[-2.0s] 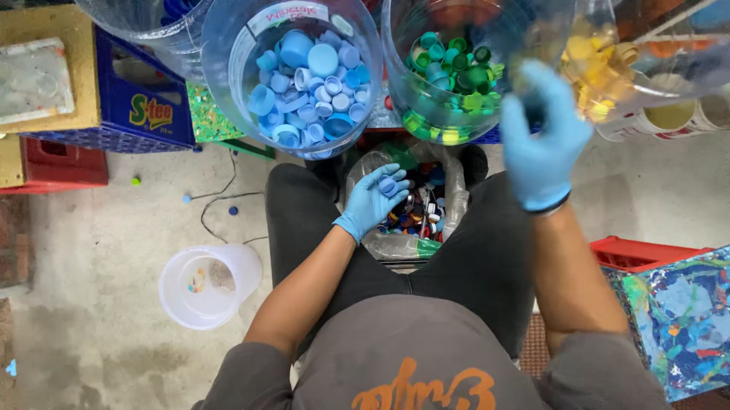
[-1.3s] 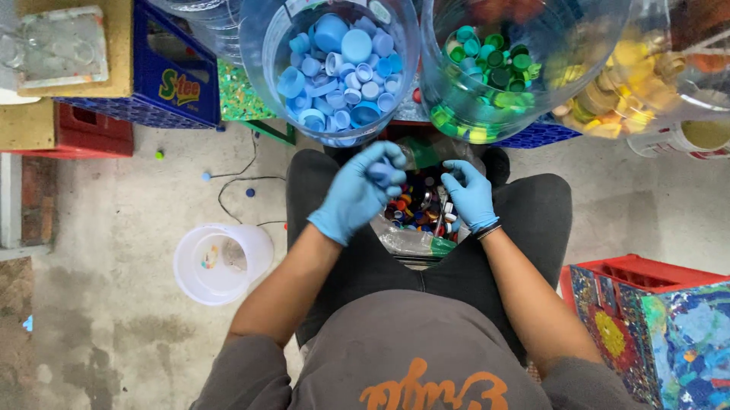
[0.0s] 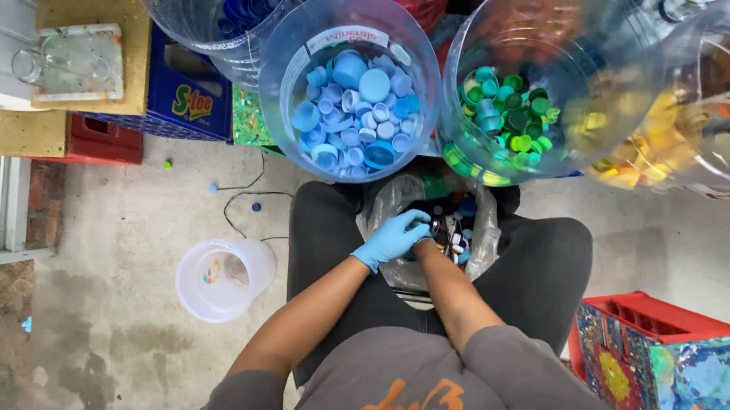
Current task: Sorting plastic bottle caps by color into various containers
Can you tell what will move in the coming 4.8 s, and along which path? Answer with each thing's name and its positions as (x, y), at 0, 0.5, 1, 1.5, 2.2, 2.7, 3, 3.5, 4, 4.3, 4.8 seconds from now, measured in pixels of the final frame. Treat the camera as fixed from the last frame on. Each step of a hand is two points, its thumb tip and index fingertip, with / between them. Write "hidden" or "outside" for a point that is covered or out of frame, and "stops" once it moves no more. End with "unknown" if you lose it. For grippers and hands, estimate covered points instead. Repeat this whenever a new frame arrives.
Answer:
handful of mixed caps, mostly dark blue: hidden hidden hidden (446, 223) (435, 269) (427, 270) (426, 260) (424, 243) stops
large black cap: hidden hidden hidden (445, 205) (449, 249) (499, 249) (474, 251) (472, 254) hidden hidden hidden
left hand: (427, 228)/(430, 216) (422, 198)/(425, 195) (414, 193)/(422, 197) (408, 199)/(411, 206) (430, 231)/(445, 237) (418, 234)/(411, 264) (422, 231)/(430, 240) (414, 221)/(429, 221) (421, 217)/(435, 220) (421, 217)/(435, 216) (428, 218)/(438, 218)
right hand: (402, 217)/(401, 202) (406, 234)/(398, 217) (409, 252)/(410, 234) (427, 221)/(429, 201) (424, 246)/(433, 232) (475, 241)/(481, 230) (457, 251)/(462, 238) (457, 250)/(461, 235) (422, 266)/(416, 252) (423, 278)/(431, 260) (428, 255)/(434, 226)

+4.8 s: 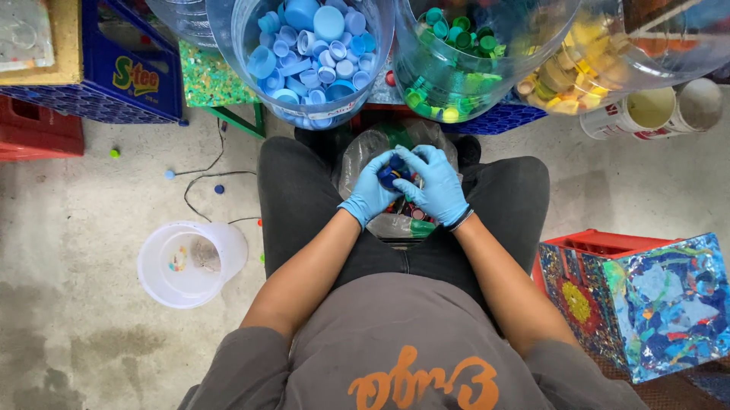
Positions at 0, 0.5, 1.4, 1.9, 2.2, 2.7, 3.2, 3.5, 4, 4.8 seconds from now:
handful of mixed caps, mostly dark blue: (394, 173) (397, 178) (400, 182) (399, 181) (399, 181) (401, 186) (397, 178) stops
green bottle cap: hidden hidden hidden hidden (405, 159) (412, 156) (519, 35) hidden hidden hidden
red-orange bottle cap: hidden hidden hidden hidden hidden (418, 184) (405, 170) (403, 169) (407, 170) (416, 168)
left hand: (393, 151)/(402, 152) (395, 151)/(407, 153) (406, 154)/(411, 155) (406, 155)/(412, 156) (401, 153)/(411, 158) (406, 154)/(414, 161) (392, 154)/(412, 155) stops
right hand: (396, 180)/(398, 150) (401, 173)/(412, 169) (410, 160)/(407, 145) (413, 158)/(416, 139) (409, 164)/(408, 151) (411, 158)/(412, 141) (519, 28)/(530, 19) (519, 55)/(516, 48) (409, 178)/(409, 160) (418, 165)/(412, 153)

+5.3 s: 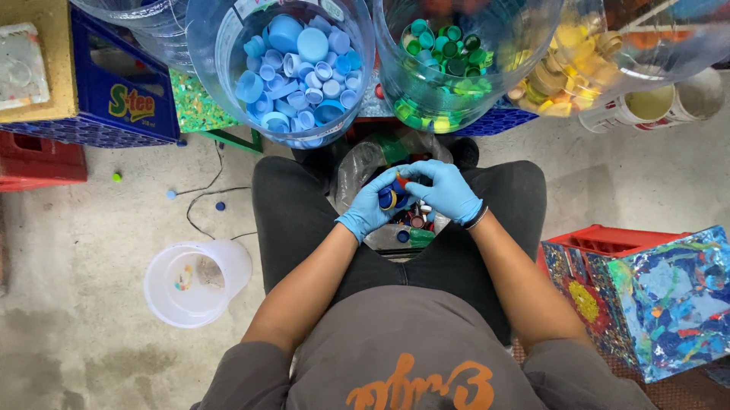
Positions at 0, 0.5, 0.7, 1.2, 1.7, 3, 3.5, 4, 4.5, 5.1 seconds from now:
red-orange bottle cap: (403, 181) (422, 156) (494, 2) hidden hidden hidden hidden hidden hidden hidden
left hand: (396, 169)/(406, 164) (390, 167)/(405, 164) (384, 167)/(405, 165) (378, 164)/(399, 160) (380, 160)/(405, 155) (384, 159)/(401, 151) (382, 159)/(400, 153) (383, 163)/(397, 160) (382, 164)/(401, 156) (391, 163)/(401, 165)
right hand: (404, 185)/(400, 172) (431, 155)/(421, 136) outside/(490, 10) outside (406, 166)/(401, 154) (398, 210)/(392, 177) (391, 207)/(392, 182) (384, 208)/(387, 180) (389, 205)/(398, 185) (391, 200)/(388, 170)

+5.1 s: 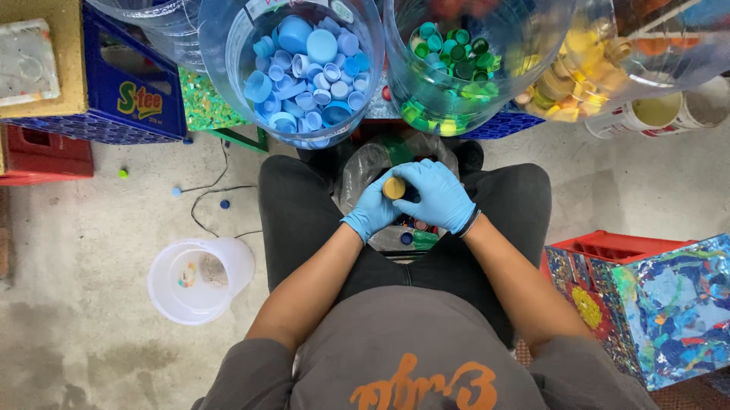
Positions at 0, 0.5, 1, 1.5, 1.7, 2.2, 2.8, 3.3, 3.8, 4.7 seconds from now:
gold bottle cap: (394, 188) (406, 176) (405, 179) (407, 178) (407, 178) (408, 182) (426, 173) (592, 89) hidden hidden
left hand: (396, 165)/(407, 167) (401, 167)/(407, 172) (403, 175)/(406, 166) (402, 174)/(404, 167) (403, 175)/(406, 167) (403, 181)/(402, 176) (395, 168)/(409, 163) (389, 169)/(408, 167) (394, 172)/(410, 168) (402, 172)/(415, 174)
right hand: (397, 202)/(394, 172) (401, 190)/(401, 161) (401, 191)/(400, 162) (401, 191)/(405, 162) (401, 192)/(405, 162) (404, 195)/(405, 167) (419, 183)/(419, 159) (577, 104)/(600, 79) unknown

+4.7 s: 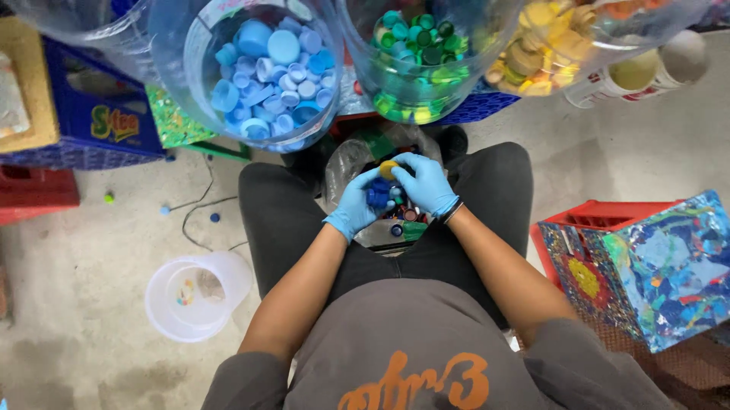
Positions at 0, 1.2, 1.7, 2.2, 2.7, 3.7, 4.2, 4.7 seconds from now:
handful of mixed caps, mostly dark blue: (380, 194) (376, 185) (371, 185) (361, 173) (369, 176) (376, 177) (368, 175) (375, 176)
left hand: (380, 167)/(393, 168) (361, 163)/(381, 159) (367, 163)/(378, 158) (349, 160)/(358, 153) (362, 166)/(368, 160) (369, 167)/(377, 163) (359, 161)/(370, 158) (363, 166)/(378, 160)
right hand: (392, 169)/(391, 160) (378, 207)/(372, 169) (368, 198)/(369, 163) (364, 206)/(362, 192) (357, 198)/(363, 194) (365, 190)/(364, 185) stops

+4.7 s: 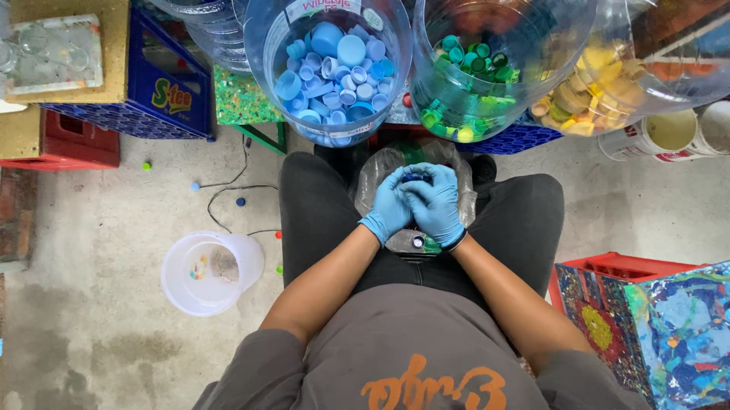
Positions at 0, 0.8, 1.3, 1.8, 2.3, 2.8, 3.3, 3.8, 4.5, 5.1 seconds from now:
handful of mixed caps, mostly dark blue: (415, 179) (336, 161) hidden hidden hidden hidden hidden hidden hidden hidden
left hand: (403, 169)/(419, 166) (333, 130)/(350, 143) unknown
right hand: (403, 187)/(403, 185) (450, 174)/(446, 171) (439, 177)/(433, 176) (426, 181)/(427, 176) (412, 204)/(434, 195) (407, 236)/(412, 225) (400, 179)/(398, 180) (416, 148)/(392, 159) (419, 190)/(440, 183) (407, 213)/(427, 193)

